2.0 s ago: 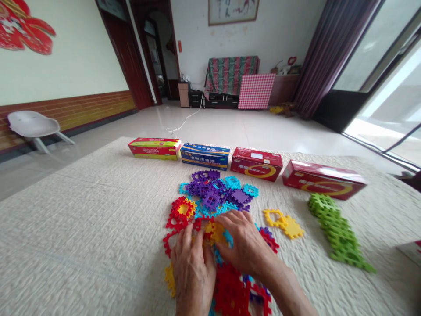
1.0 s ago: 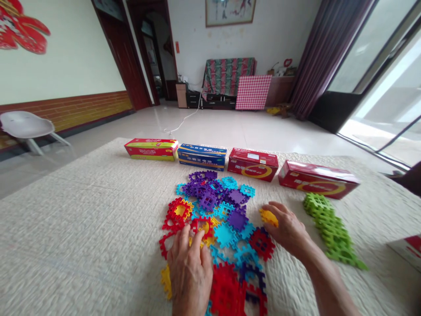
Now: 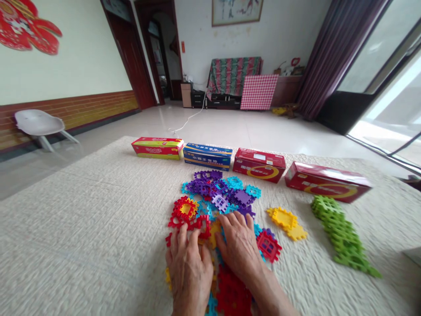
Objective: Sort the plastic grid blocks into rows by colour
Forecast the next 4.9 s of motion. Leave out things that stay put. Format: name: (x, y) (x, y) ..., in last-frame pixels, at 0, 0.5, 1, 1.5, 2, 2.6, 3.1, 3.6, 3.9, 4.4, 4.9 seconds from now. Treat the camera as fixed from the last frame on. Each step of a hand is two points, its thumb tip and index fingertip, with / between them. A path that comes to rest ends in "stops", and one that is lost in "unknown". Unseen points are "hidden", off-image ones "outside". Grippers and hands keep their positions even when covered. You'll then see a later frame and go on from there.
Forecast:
solid yellow grid block: (214, 233) (214, 236) (215, 228) (214, 230) (204, 233) (198, 238) (196, 232) (199, 232) (202, 232) (280, 211) (283, 215)
yellow open-frame grid block: hidden hidden (220, 211) (219, 209) (209, 216) (213, 220) (201, 229) (203, 231) (206, 232) (282, 209) (283, 212)
left hand: (198, 243)/(199, 230) (199, 242)/(199, 231) (203, 238)/(204, 225) (198, 230)/(191, 219) (209, 230)/(206, 218) (201, 229)/(197, 221) (192, 224)/(199, 213) (191, 226)/(194, 213) (192, 227)/(196, 214) (193, 226)/(190, 219) (181, 231)/(175, 219)
right hand: (221, 232)/(216, 220) (225, 230)/(217, 223) (225, 221)/(221, 215) (227, 219)/(223, 214) (216, 230)/(213, 226) (218, 220)/(215, 219) (205, 238)/(199, 232) (203, 252)/(200, 233) (208, 247)/(206, 236) (281, 215)/(283, 203) (218, 215)/(210, 206)

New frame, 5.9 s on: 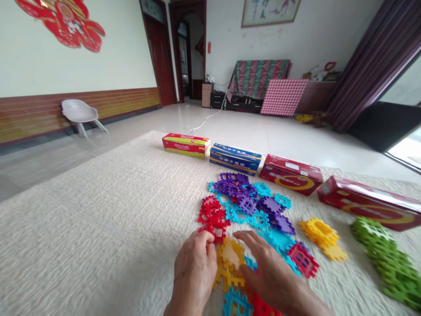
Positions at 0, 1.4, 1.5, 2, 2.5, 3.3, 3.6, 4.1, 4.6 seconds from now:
bunch of yellow grid blocks: (230, 261) (236, 241) (239, 240) (265, 233) (333, 232) (323, 229) (320, 226) (322, 237) (322, 237)
yellow open-frame grid block: hidden (239, 292) (239, 292) (239, 292) (239, 292) (239, 292) (239, 292) (240, 288) (240, 274)
left hand: (205, 241)/(213, 238) (224, 244)/(223, 233) (228, 240)/(227, 230) (245, 238)/(237, 226) (253, 239)/(238, 229) (242, 236)/(231, 228) (232, 235)/(224, 228) (228, 278)/(233, 271) (228, 267)/(234, 262)
right hand: (249, 265)/(233, 235) (239, 242)/(242, 215) (240, 242)/(244, 214) (273, 233)/(272, 208) (333, 230)/(351, 215) (321, 226)/(341, 215) (314, 226)/(329, 207) (256, 270)/(244, 253) (275, 285)/(256, 261)

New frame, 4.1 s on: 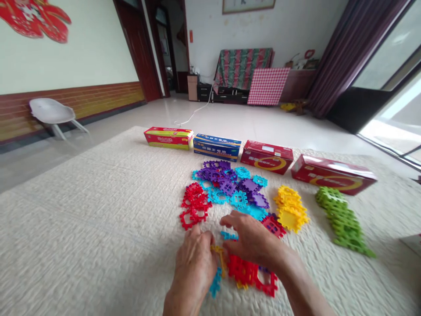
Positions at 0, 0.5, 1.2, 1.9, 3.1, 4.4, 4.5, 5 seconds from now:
yellow open-frame grid block: (219, 257) (219, 246) (211, 216) (221, 225) (293, 220) (289, 223) stops
bunch of red grid blocks: (244, 269) (242, 262) (228, 242) (235, 226) stops
solid yellow grid block: hidden hidden (245, 271) (242, 270) (316, 229) hidden hidden hidden
red window grid block: (274, 226) (274, 226) (274, 226) (274, 226) (274, 226) (258, 220) (255, 218) hidden
left hand: (207, 250)/(212, 244) (208, 241)/(213, 237) (208, 215)/(211, 213) (216, 216)/(219, 211) (278, 253)/(273, 222) (263, 237)/(266, 221) (270, 235)/(274, 219) (256, 225)/(260, 217)
right hand: (231, 239)/(221, 227) (247, 249)/(233, 233) (228, 225)/(225, 225) (256, 291)/(234, 274) (310, 220)/(315, 213) (295, 238)/(287, 220) (296, 237)/(289, 218) (296, 241)/(292, 217)

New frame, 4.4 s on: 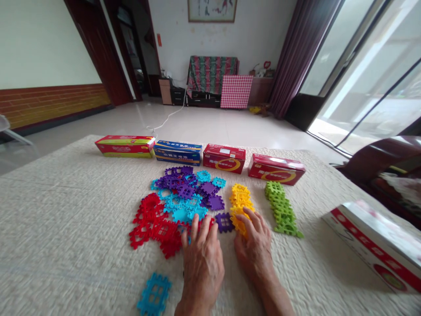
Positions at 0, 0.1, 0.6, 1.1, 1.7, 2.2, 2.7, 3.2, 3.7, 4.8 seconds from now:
bunch of yellow grid blocks: (241, 198) (241, 198) (241, 198) (244, 204) (243, 216) (242, 220) stops
solid yellow grid block: hidden hidden hidden hidden hidden (243, 207) (245, 209) (241, 207) (260, 194) (251, 191)
left hand: (212, 240)/(217, 223) (218, 237)/(223, 220) (207, 229)/(213, 219) (242, 192)/(242, 184) (233, 205)/(236, 206) (228, 206)/(236, 203) (243, 211)/(242, 195) (238, 208)/(239, 198) (240, 205)/(239, 200) (232, 204)/(237, 198)
right hand: (242, 234)/(236, 218) (244, 233)/(237, 217) (244, 237)/(239, 215) (244, 234)/(248, 209) (243, 229)/(248, 211) (262, 211)/(254, 201) (254, 216)/(242, 197) (254, 220)/(242, 201) (263, 203)/(256, 187) (255, 217)/(241, 200)

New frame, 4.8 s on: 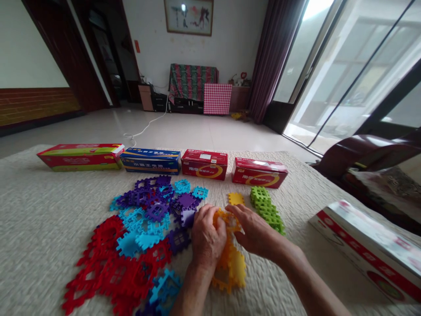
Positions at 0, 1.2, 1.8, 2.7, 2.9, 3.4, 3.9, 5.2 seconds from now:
bunch of yellow grid blocks: (226, 248) (219, 233) (217, 245) stops
yellow open-frame grid block: (231, 222) (233, 203) (235, 198) hidden hidden hidden hidden hidden
yellow open-frame grid block: hidden hidden (217, 214) (222, 208) (222, 205) (234, 197) stops
solid yellow grid block: hidden hidden hidden hidden hidden (226, 223) (224, 225) (235, 210)
left hand: (215, 217)/(220, 209) (213, 214)/(214, 203) (210, 207)/(208, 201) (219, 206)/(216, 200) (216, 204)/(212, 196) (211, 205)/(210, 199) (210, 208)/(211, 201) (229, 210)/(226, 200)
right hand: (241, 230)/(225, 211) (235, 208)/(224, 198) (225, 218)/(219, 210) (234, 219)/(220, 202) (236, 215)/(224, 196) (243, 204)/(234, 191) (240, 238)/(218, 220) (234, 222)/(226, 198)

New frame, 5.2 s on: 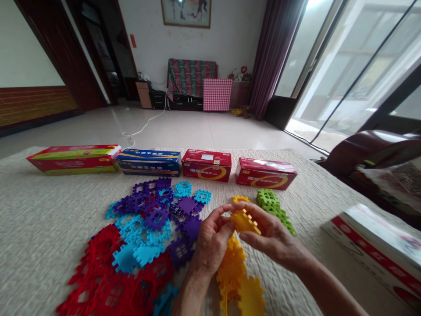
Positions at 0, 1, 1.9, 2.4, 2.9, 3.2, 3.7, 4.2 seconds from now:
solid yellow grid block: (251, 297) (251, 297) (251, 297) (250, 308) (248, 232) (248, 209) (243, 201) (243, 201)
solid yellow grid block: (244, 221) (244, 203) (243, 204) (243, 204) (243, 204) hidden hidden hidden
left hand: (237, 219)/(232, 207) (219, 211)/(218, 205) (216, 212)/(215, 206) (215, 211)/(215, 206) (215, 210)/(215, 205) (215, 212)/(215, 206) (216, 211)/(216, 206) (219, 213)/(218, 208)
right hand: (244, 236)/(233, 207) (245, 209)/(239, 192) (243, 259)/(227, 241) outside/(237, 278) unknown

